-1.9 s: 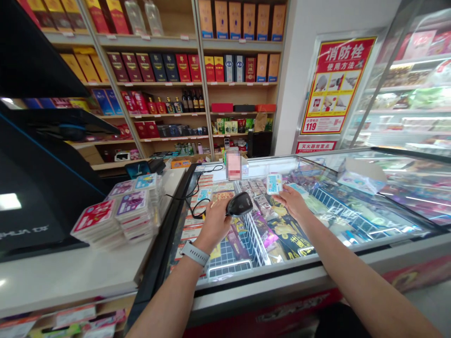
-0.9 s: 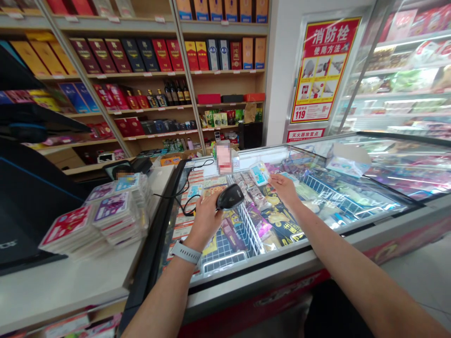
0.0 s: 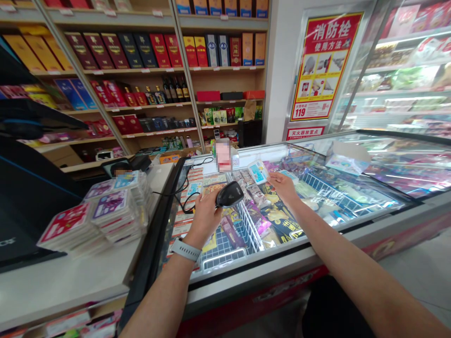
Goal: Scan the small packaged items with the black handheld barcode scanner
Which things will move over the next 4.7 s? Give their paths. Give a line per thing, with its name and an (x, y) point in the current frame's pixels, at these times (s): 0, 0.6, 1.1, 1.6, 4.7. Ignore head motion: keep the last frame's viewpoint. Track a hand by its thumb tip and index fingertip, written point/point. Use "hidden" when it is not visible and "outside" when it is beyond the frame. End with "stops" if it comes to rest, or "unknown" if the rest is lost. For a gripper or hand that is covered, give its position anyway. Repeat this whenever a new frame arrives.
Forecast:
small blue-labelled plastic pack: (259, 173) (258, 173) (258, 173) (259, 172) (101, 204)
left hand: (218, 207)/(224, 189) (219, 206)/(224, 190) (219, 207)/(224, 191) (219, 208)/(225, 192) (223, 208)/(227, 198)
right hand: (266, 178)/(267, 176) (265, 179)/(265, 176) (265, 179)/(265, 176) (266, 178)/(267, 176) (95, 224)/(84, 214)

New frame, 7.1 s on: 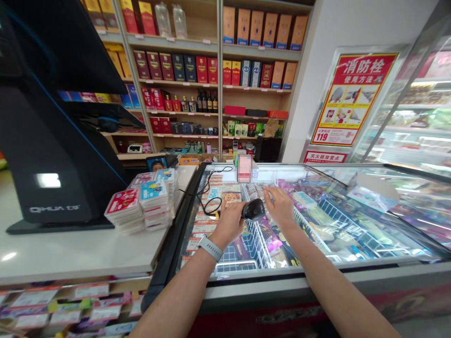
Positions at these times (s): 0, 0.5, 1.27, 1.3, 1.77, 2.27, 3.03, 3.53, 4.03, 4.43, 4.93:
small blue-labelled plastic pack: (304, 199) (304, 199) (304, 199) (304, 199) (304, 199) (300, 197) (297, 201) (293, 202) (290, 198) (283, 197) (279, 198)
right hand: (266, 193)/(264, 191) (273, 195)/(271, 194) (301, 200)/(311, 198) (301, 201)/(311, 198) (301, 202)/(311, 198) (294, 197)/(305, 187) (299, 192)/(301, 189) (293, 194)/(292, 190) (291, 198)/(289, 191) (289, 198)/(288, 196) (287, 203)/(285, 197)

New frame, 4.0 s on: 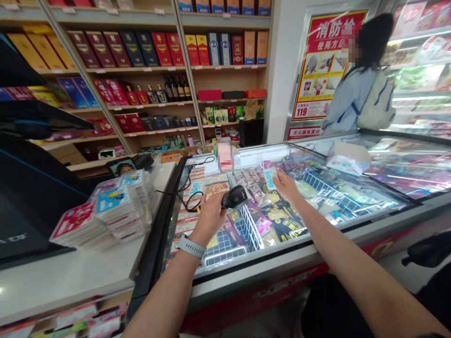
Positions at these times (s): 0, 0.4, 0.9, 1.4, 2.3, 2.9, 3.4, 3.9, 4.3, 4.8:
small blue-labelled plastic pack: (271, 178) (265, 179) (262, 180) (262, 180) (262, 176) (259, 176) (246, 177) (248, 175) (251, 176) (252, 175)
right hand: (273, 178)/(270, 171) (271, 178)/(271, 176) (270, 184)/(268, 178) (270, 181)/(269, 179) (270, 180)/(269, 180) (266, 179)/(268, 180) (255, 180)/(256, 179) (258, 180)/(259, 178) stops

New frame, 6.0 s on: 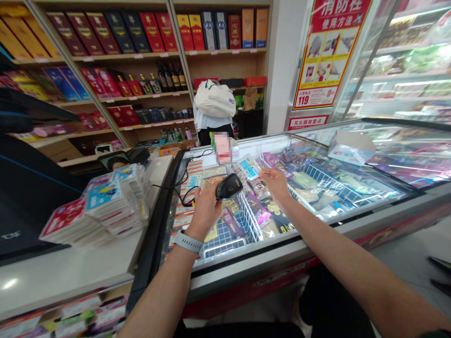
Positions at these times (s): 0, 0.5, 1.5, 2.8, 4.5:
small blue-labelled plastic pack: (249, 168) (249, 168) (254, 167) (113, 180) (57, 215)
right hand: (258, 172)/(260, 171) (258, 172)/(259, 171) (264, 169)/(264, 170) (110, 186)/(109, 180) (162, 232)/(153, 231)

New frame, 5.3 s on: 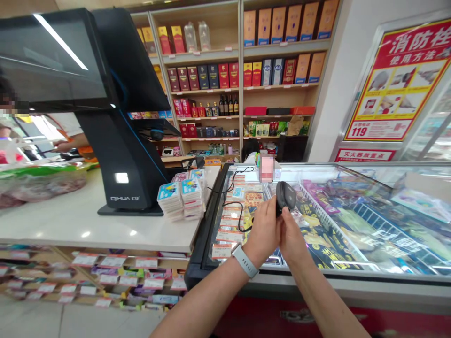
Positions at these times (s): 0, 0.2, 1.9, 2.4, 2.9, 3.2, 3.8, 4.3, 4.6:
black handheld barcode scanner: (285, 197) (293, 204) hidden hidden hidden (319, 200) (299, 190) (313, 193) (311, 193)
left hand: (280, 217)/(279, 198) (289, 236)/(291, 213) unknown
right hand: (286, 208)/(275, 201) (307, 209)/(283, 205) unknown

